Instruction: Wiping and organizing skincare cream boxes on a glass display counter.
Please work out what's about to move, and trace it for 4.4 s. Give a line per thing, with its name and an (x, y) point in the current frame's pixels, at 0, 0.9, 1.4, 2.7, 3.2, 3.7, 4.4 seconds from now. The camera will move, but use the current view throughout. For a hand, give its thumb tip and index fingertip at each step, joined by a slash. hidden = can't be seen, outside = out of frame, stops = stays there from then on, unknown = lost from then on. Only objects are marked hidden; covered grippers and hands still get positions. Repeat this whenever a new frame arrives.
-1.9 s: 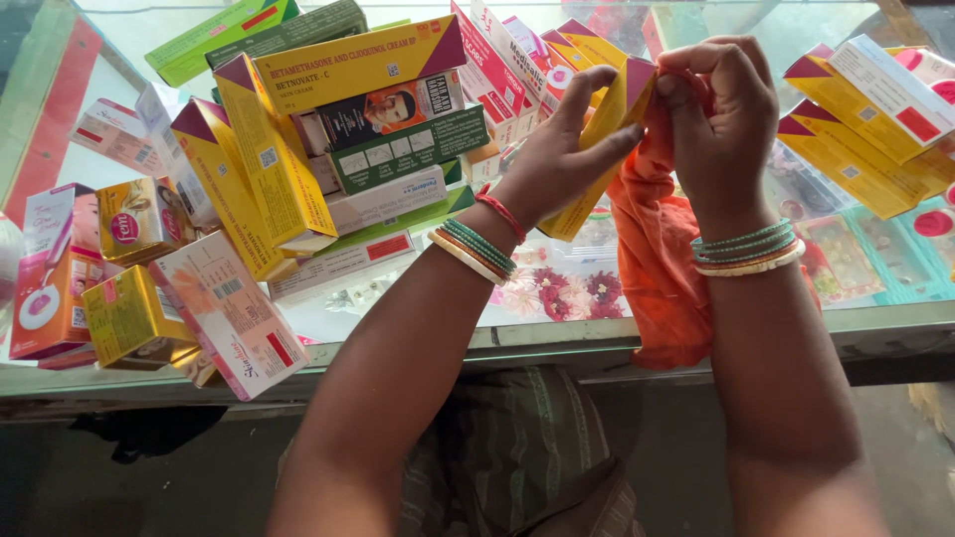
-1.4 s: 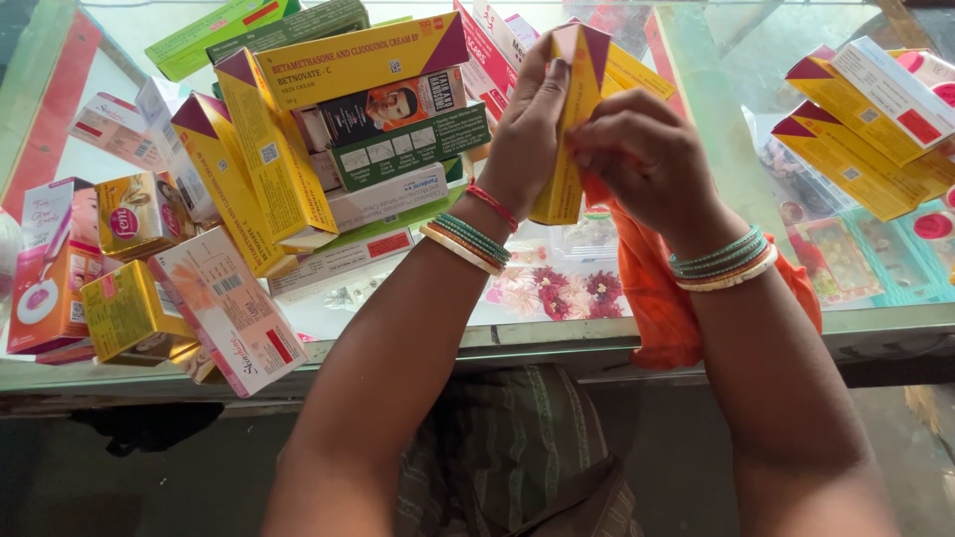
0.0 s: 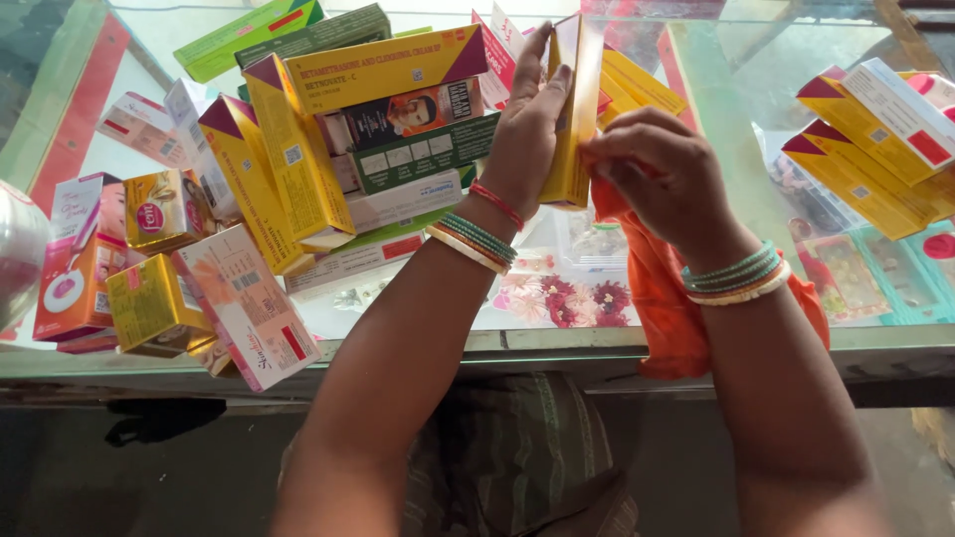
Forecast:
yellow and maroon cream box: (573, 113) (561, 94) (542, 60) (590, 70) (550, 78) (580, 86) (647, 85)
orange cloth: (666, 283) (666, 291) (664, 269) (668, 253) (667, 267) (670, 268) (684, 257)
left hand: (557, 71)/(550, 21) (557, 61)/(526, 4) (578, 52)/(585, 53) (620, 93)/(587, 41) (592, 81)/(505, 5) (621, 89)/(539, 12) (672, 172)/(653, 79)
right hand: (600, 160)/(590, 151) (583, 199)/(597, 178) (632, 141)/(658, 140) (684, 97)/(709, 100) (633, 128)/(639, 121) (642, 125)/(639, 128) (724, 77)/(710, 115)

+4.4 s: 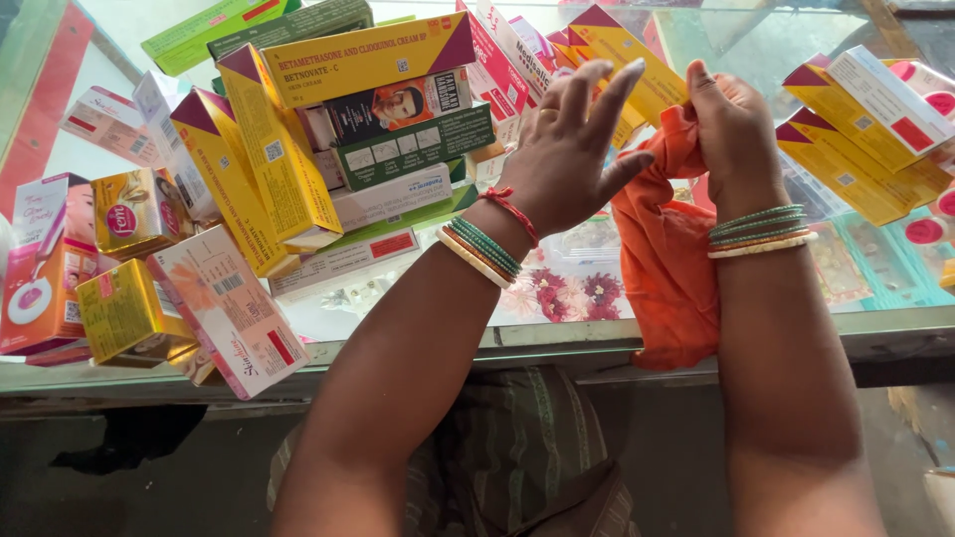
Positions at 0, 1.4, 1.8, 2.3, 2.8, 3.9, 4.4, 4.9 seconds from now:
yellow and maroon cream box: (633, 67) (599, 28) stops
orange cloth: (666, 246) (700, 235) (675, 265) (673, 238) (682, 254) (664, 291) (656, 259) (657, 258)
white cream box with red patch: (891, 100) (869, 57) (663, 76) (603, 84) (584, 84) (611, 77) (613, 123) (616, 111)
left hand: (653, 160)/(633, 65) (652, 184)/(646, 88) (605, 84)/(594, 52) (591, 76)/(606, 69) (574, 68)/(588, 75) (586, 89)/(594, 53) (579, 90)/(606, 72) (594, 90)/(612, 61)
right hand: (703, 63)/(690, 102) (846, 80)/(896, 51) (641, 113)/(623, 82) (666, 90)/(701, 61) (683, 137)/(692, 125) (604, 118)/(607, 112) (654, 78)/(658, 66) (657, 76)/(662, 64)

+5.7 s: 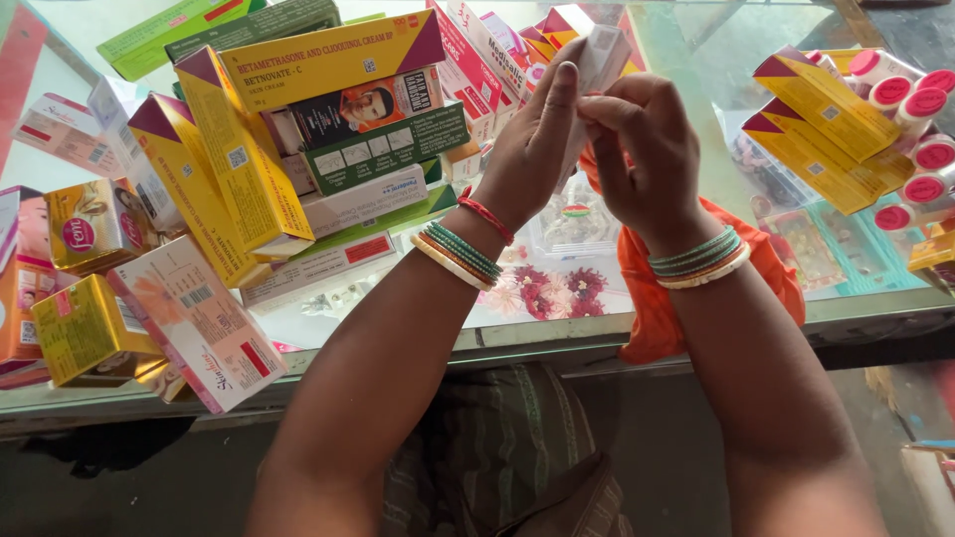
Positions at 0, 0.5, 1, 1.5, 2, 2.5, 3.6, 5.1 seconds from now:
white cream box with red patch: (591, 90) (594, 93) (597, 100) (602, 74) (582, 90) (556, 61) (526, 61) (595, 78)
left hand: (563, 75)/(587, 40) (588, 146)/(589, 47) (590, 149)/(576, 70) (578, 93)/(578, 67) (542, 61)/(566, 76) (536, 72)/(547, 56) (520, 59)/(467, 11) (578, 78)/(577, 26)
right hand: (592, 119)/(588, 105) (592, 126)/(578, 113) (619, 110)/(609, 94) (607, 117)/(594, 96) (580, 150)/(554, 140) (560, 162)/(542, 155) (586, 129)/(594, 126) (610, 122)/(607, 127)

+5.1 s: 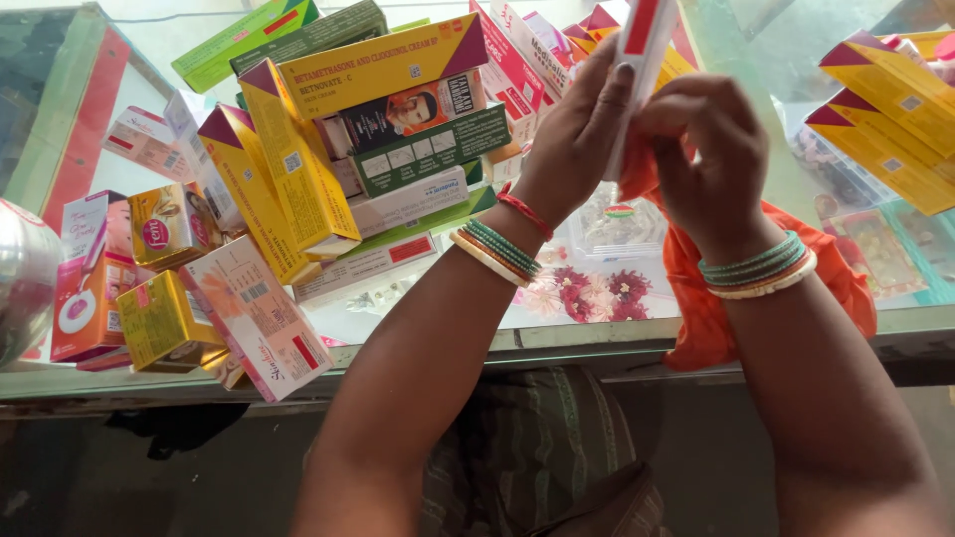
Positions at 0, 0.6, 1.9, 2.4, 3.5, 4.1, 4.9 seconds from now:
orange cloth: (695, 291) (697, 263) (703, 275) (698, 269) (696, 292) (699, 304) (700, 295)
white cream box with red patch: (639, 78) (682, 105) (662, 101) (666, 109) (633, 77) (640, 73) (649, 74)
left hand: (621, 79)/(621, 26) (675, 142)/(675, 67) (636, 164)/(656, 51) (638, 166)/(667, 59) (610, 82)/(634, 58) (615, 83)/(631, 52) (623, 87)/(643, 67)
right hand: (653, 123)/(650, 128) (732, 74)/(743, 70) (692, 105)/(681, 98) (719, 74)/(723, 81) (647, 128)/(645, 125) (616, 165)/(616, 163) (640, 133)/(640, 129)

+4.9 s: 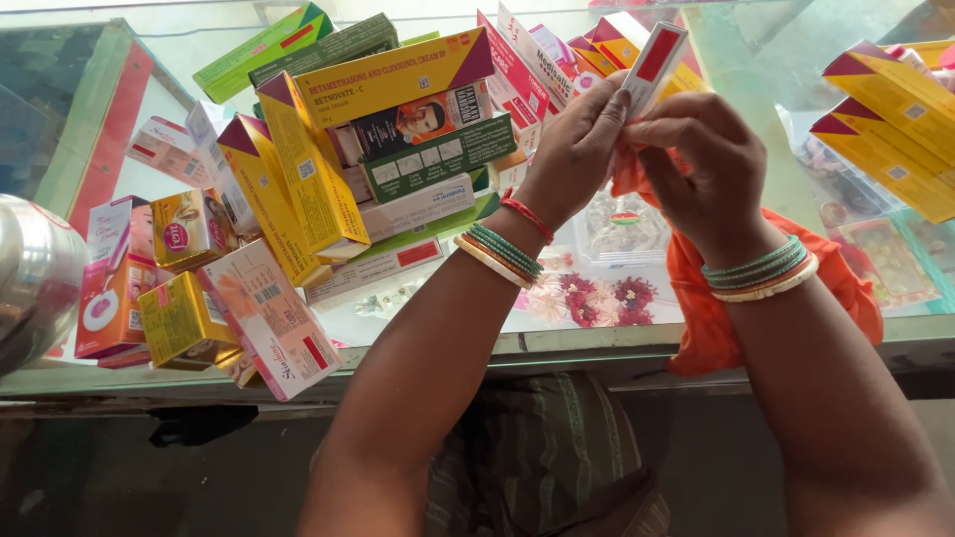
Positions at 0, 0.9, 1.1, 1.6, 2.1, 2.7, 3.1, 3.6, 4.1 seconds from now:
orange cloth: (698, 298) (696, 308) (694, 300) (693, 291) (698, 306) (697, 282) (697, 269) (702, 292) (699, 285)
white cream box with red patch: (646, 82) (617, 76) (636, 86) (636, 113) (608, 93) (636, 125) (642, 131) (615, 91) (633, 120)
left hand: (621, 95)/(641, 75) (615, 88)/(618, 69) (615, 94)/(619, 61) (621, 101)/(638, 92) (585, 83)/(595, 57) (633, 109)/(657, 103) (641, 118)/(663, 114) (624, 90)/(616, 86) (625, 101)/(636, 85)
right hand: (637, 139)/(637, 136) (608, 170)/(602, 167) (634, 144)/(624, 140) (668, 109)/(668, 115) (603, 178)/(595, 179) (667, 117)/(665, 111) (684, 103)/(690, 102) (640, 146)/(627, 143) (655, 139)/(651, 133)

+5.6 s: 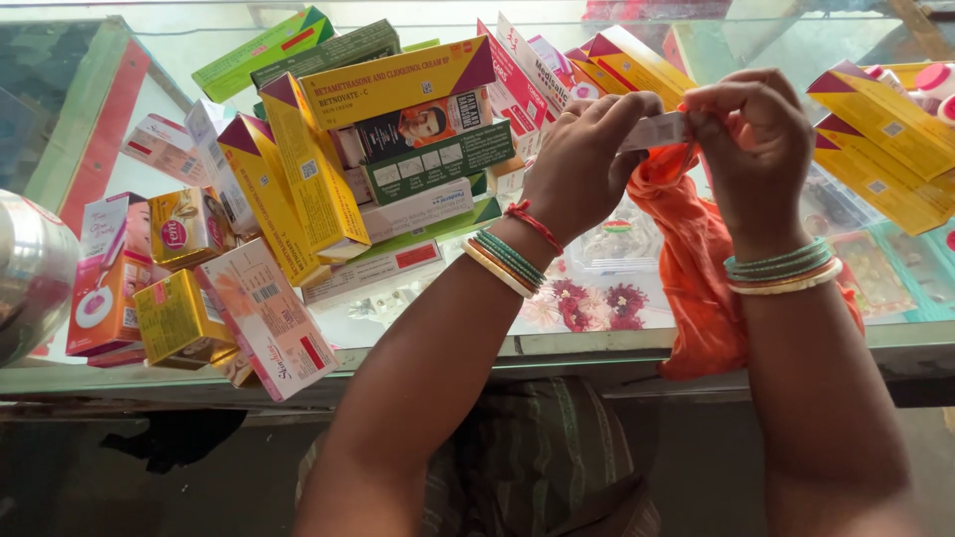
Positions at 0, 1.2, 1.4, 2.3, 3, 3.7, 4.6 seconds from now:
orange cloth: (695, 261) (688, 255) (691, 267) (693, 277) (712, 259) (720, 253) (693, 264)
white cream box with red patch: (654, 131) (641, 94) (630, 86) (648, 92) (653, 79) stops
yellow and maroon cream box: (889, 121) (889, 121) (889, 121) (889, 121) (898, 112) (856, 40) (598, 131)
left hand: (645, 151)/(654, 104) (644, 117)/(597, 75) (629, 102)/(583, 53) (667, 136)/(638, 60) (667, 200)/(673, 154) (660, 186)/(661, 134) (586, 79)/(612, 53)
right hand: (697, 116)/(692, 111) (697, 101)/(697, 69) (665, 124)/(673, 94) (677, 110)/(703, 94) (808, 133)/(889, 71) (813, 77)/(883, 35) (650, 184)/(651, 173)

